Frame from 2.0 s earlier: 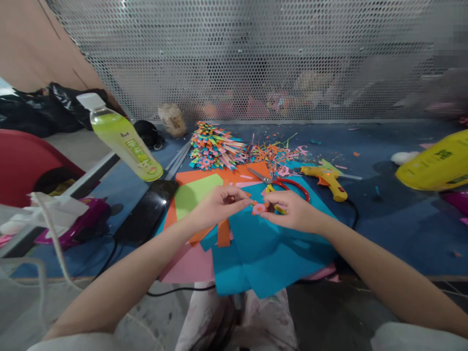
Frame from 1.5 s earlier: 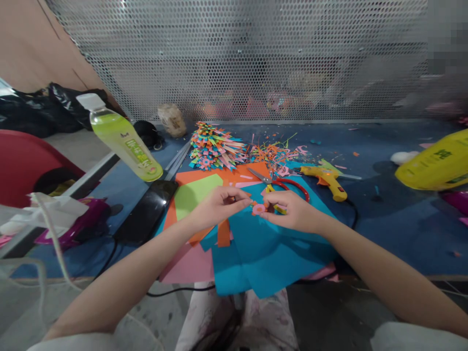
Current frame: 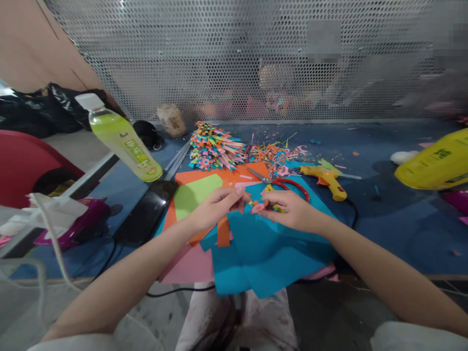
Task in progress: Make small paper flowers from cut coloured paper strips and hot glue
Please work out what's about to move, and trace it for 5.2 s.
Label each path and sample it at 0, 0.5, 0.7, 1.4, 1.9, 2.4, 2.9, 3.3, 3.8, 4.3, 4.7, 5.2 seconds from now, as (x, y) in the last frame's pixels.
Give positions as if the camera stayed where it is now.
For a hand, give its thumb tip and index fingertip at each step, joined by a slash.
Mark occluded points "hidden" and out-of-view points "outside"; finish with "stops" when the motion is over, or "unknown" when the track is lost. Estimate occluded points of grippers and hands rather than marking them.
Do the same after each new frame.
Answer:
small multicoloured paper flower: (257, 207) (253, 198) (257, 204) (255, 209) (255, 208) (255, 207) (260, 194) (256, 201) (255, 202) (262, 194) (257, 220) (257, 220)
left hand: (249, 190)/(246, 209) (246, 186)/(242, 207) (253, 199)/(248, 212) (258, 205)/(248, 212) (262, 209)/(250, 212) (260, 204)/(250, 211) (247, 188)/(240, 189) (251, 194)/(247, 186) (249, 196)/(244, 187) (244, 190)/(241, 183) (244, 187)/(244, 183) (252, 199)/(256, 195)
right hand: (257, 212)/(268, 215) (266, 200)/(263, 199) (272, 202)/(263, 199) (266, 210)/(259, 210) (266, 212)/(260, 208) (266, 210)/(259, 209) (260, 199)/(271, 202) (256, 206)/(268, 210) (256, 207)/(267, 211) (265, 198)/(266, 199) (265, 208)/(256, 202) (253, 205)/(252, 201)

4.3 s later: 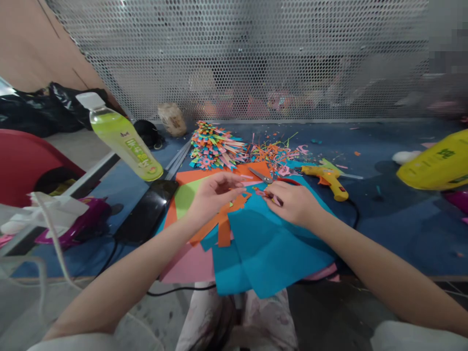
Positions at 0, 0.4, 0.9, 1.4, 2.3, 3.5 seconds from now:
small multicoloured paper flower: (263, 194) (258, 220) stops
light green paper sheet: (188, 195) (188, 195) (188, 195) (188, 195) (188, 195) (212, 193)
left hand: (245, 190)/(242, 182) (245, 186)/(245, 182) (253, 199)/(257, 194) (254, 202)/(263, 183) (225, 177)/(227, 169) (214, 191)/(204, 172)
right hand: (266, 198)/(267, 198) (266, 208)/(257, 202) (254, 204)/(253, 201) (262, 196)/(259, 198) (310, 158)/(313, 165) (289, 171)/(288, 173)

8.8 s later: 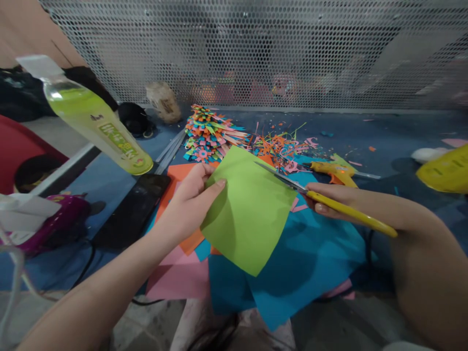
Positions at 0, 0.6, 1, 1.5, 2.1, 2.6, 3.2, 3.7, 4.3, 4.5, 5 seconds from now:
light green paper sheet: (249, 210) (250, 212) (251, 213) (254, 218) (259, 229) (257, 224) (254, 233) (192, 225) (187, 203) stops
yellow and red handled scissors: (311, 194) (307, 194) (307, 195) (308, 195) (306, 199) (301, 198) (297, 197) (294, 196) (292, 194) stops
left hand: (227, 180)/(220, 179) (230, 182)/(223, 181) (231, 182)/(225, 181) (234, 185)/(227, 184) (239, 192)/(231, 192) (238, 191)/(231, 193) (240, 196)/(232, 196) (195, 188)/(192, 191) (238, 206)/(244, 199) (238, 206)/(242, 201) (241, 207)/(250, 195)
right hand: (307, 210)/(307, 208) (302, 208)/(299, 207) (301, 209)/(300, 207) (302, 211)/(299, 208) (306, 220)/(292, 208) (300, 215)/(299, 211) (292, 213)/(304, 210) (288, 210)/(300, 205) unknown

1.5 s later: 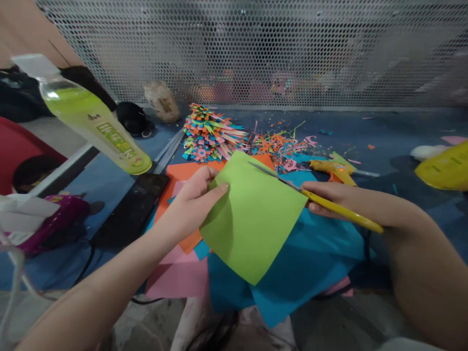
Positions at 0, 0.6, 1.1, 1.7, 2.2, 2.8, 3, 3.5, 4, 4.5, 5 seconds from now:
light green paper sheet: (252, 216) (257, 227) (254, 222) (252, 231) (191, 224) (185, 203) stops
yellow and red handled scissors: (306, 193) (304, 198) (300, 196) (296, 195) (293, 194) (291, 193) (291, 192) (291, 190) (282, 191) (284, 181) (285, 185)
left hand: (233, 184)/(226, 183) (237, 191)/(230, 191) (237, 190)/(230, 192) (238, 195)/(231, 195) (194, 188)/(191, 190) (237, 205)/(243, 198) (238, 205)/(241, 200) (240, 206)/(249, 194) (238, 210)/(250, 202) (241, 208)/(245, 206) (218, 194)/(214, 191)
right hand: (301, 209)/(297, 207) (304, 218)/(291, 207) (298, 214)/(298, 209) (290, 211)/(302, 208) (287, 209)/(299, 204) unknown

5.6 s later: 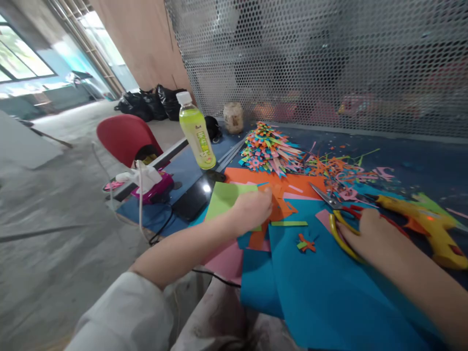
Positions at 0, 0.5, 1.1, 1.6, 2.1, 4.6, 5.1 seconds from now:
left hand: (270, 203)/(267, 197) (259, 162)/(254, 161) (257, 155)/(256, 136) (265, 154)/(272, 131) (259, 150)/(271, 132) unknown

